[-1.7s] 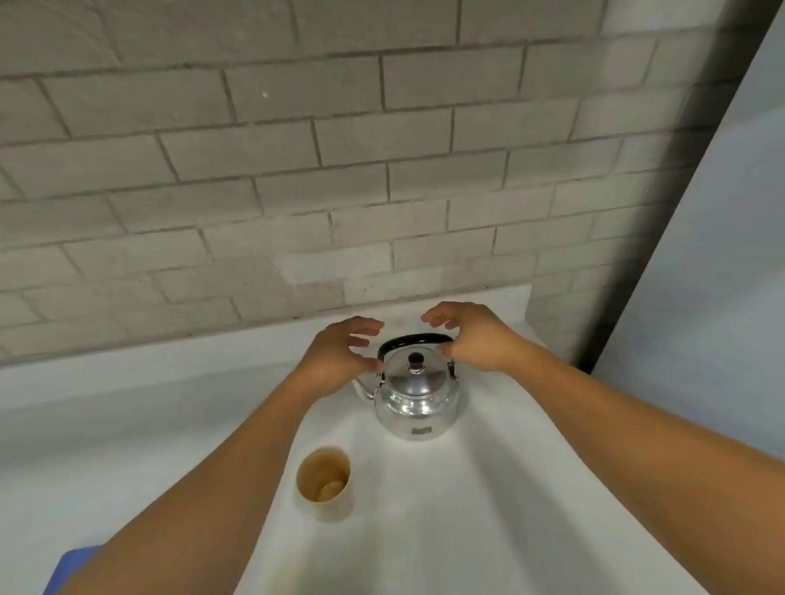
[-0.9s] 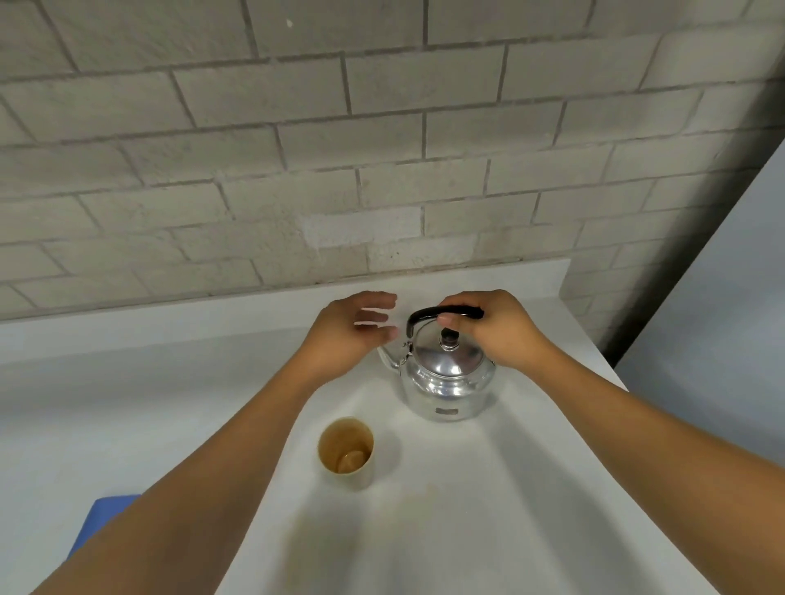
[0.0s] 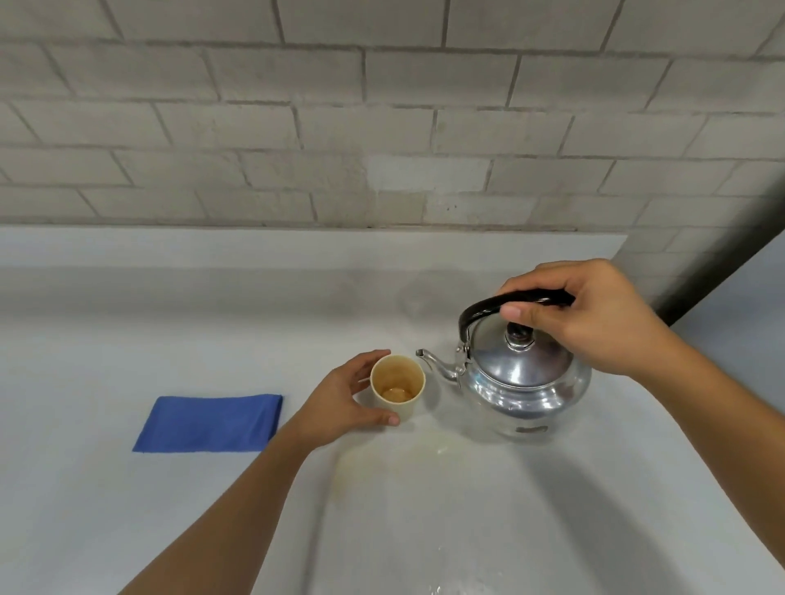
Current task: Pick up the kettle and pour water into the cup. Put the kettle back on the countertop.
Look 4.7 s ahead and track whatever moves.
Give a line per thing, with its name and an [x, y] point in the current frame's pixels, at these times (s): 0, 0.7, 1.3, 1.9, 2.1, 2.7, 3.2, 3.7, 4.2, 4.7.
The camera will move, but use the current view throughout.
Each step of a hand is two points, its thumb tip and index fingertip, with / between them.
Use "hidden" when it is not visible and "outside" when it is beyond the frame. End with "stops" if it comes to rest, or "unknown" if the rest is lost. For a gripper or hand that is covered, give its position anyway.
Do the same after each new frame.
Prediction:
silver kettle with black handle: [521, 374] [534, 367] [549, 363] [558, 360] [558, 360] [556, 364] [554, 374] [524, 387] [526, 361] [509, 332]
left hand: [399, 426]/[390, 355] [404, 417]/[393, 362] [407, 415]/[395, 361] [407, 416]/[394, 361] [406, 417]/[394, 362] [408, 417]/[394, 361] [404, 418]/[394, 364] [402, 420]/[393, 362] [462, 319]/[453, 276] [477, 296]/[483, 280]
right hand: [505, 312]/[498, 301] [473, 322]/[465, 319] [475, 320]/[469, 316] [480, 320]/[474, 316] [478, 320]/[472, 317] [469, 321]/[464, 317] [492, 320]/[486, 318] [518, 327]/[518, 317] [525, 302]/[533, 296] [518, 281]/[519, 277]

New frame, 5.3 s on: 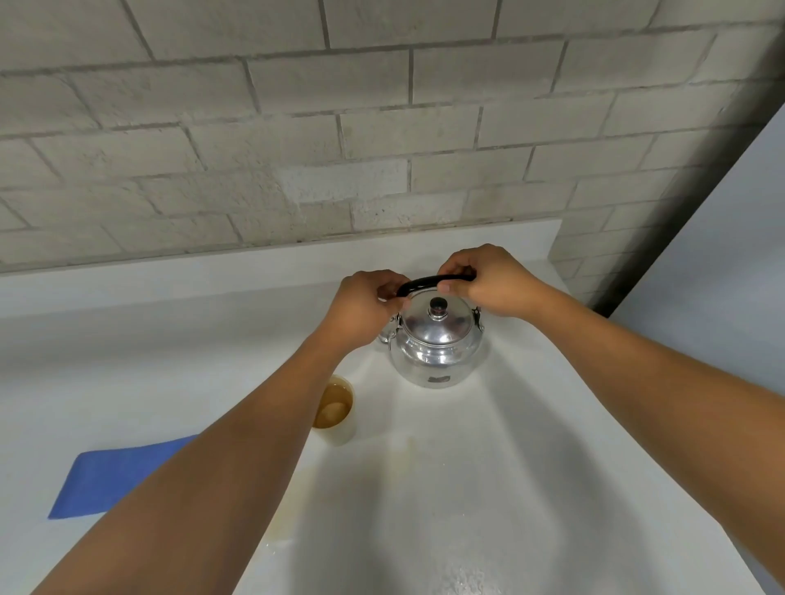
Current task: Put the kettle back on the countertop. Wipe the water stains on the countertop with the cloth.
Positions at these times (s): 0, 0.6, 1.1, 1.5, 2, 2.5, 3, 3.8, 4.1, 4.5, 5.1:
blue cloth: [116, 478] [116, 478] [116, 478] [123, 487] [80, 542] outside outside [372, 523] [430, 492] [326, 568] [244, 556]
left hand: [405, 303]/[409, 288] [243, 371]/[250, 355] [117, 458]/[129, 432] [92, 472]/[109, 440] [65, 517]/[70, 516] outside [221, 574]/[234, 548] [190, 586]/[199, 517] [190, 585]/[199, 516] [189, 586]/[199, 517] [190, 585]/[190, 511]
right hand: [439, 287]/[437, 283] [313, 333]/[307, 327] [192, 451]/[200, 425] [180, 450]/[203, 427] [172, 502]/[174, 498] [403, 542]/[382, 529] [368, 575]/[426, 537] [375, 544]/[379, 493] [427, 508]/[439, 462] outside/[339, 540] [250, 585]/[261, 520]

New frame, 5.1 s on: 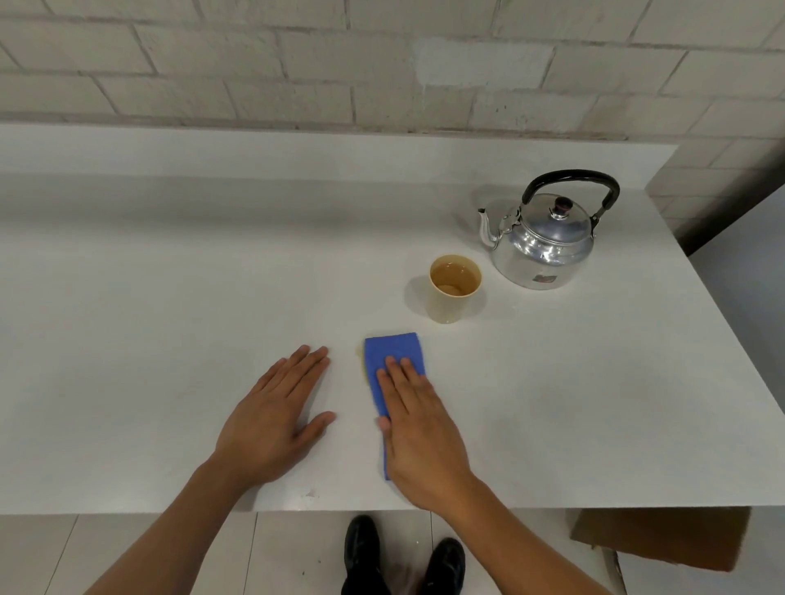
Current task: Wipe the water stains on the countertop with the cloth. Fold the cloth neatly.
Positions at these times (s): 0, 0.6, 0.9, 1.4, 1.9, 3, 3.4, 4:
blue cloth: [395, 383] [370, 352] [403, 388] [322, 391] [437, 393] [464, 406] [426, 401] [288, 332]
left hand: [330, 408]/[321, 354] [335, 413]/[308, 349] [340, 428]/[306, 348] [308, 389]/[297, 341] [327, 401]/[314, 356] [430, 373]/[422, 354] [382, 393]/[385, 382] [231, 326]/[233, 310]
right hand: [384, 413]/[387, 368] [361, 379]/[364, 338] [409, 419]/[397, 381] [332, 443]/[319, 397] [448, 415]/[428, 374] [494, 424]/[499, 421] [465, 404]/[471, 390] [340, 329]/[337, 311]

